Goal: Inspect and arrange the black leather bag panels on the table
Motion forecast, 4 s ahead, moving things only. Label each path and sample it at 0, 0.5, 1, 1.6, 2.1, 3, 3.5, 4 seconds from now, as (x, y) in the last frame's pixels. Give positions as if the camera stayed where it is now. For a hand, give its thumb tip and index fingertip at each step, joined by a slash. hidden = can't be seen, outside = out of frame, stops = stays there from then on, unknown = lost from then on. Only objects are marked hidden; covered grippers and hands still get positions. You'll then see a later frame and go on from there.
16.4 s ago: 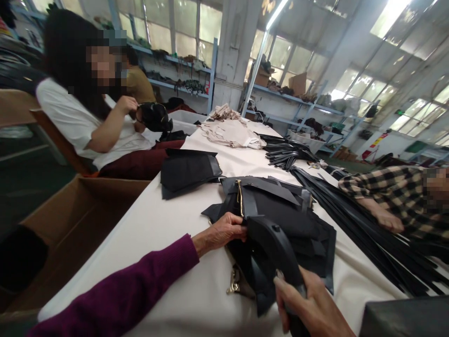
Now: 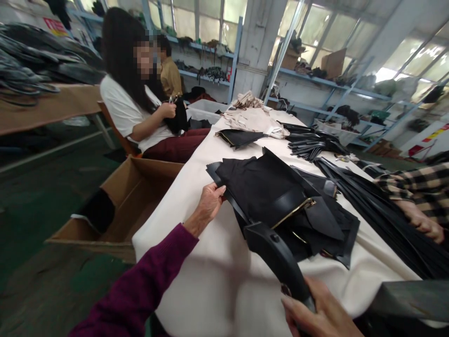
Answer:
black handheld heat tool: hidden hidden (281, 247) (315, 235) (306, 263) (360, 273) hidden hidden
black leather bag panel with zipper: (263, 190) (260, 186) (251, 185) (248, 194) (253, 200) (260, 207) (249, 211) (254, 248)
left hand: (231, 187)/(231, 182) (249, 211)/(250, 220) (253, 221)/(260, 216) (258, 228)/(263, 224) (275, 239)/(278, 236) (293, 276)/(296, 289) (289, 179)/(287, 180) (289, 204)/(295, 204)

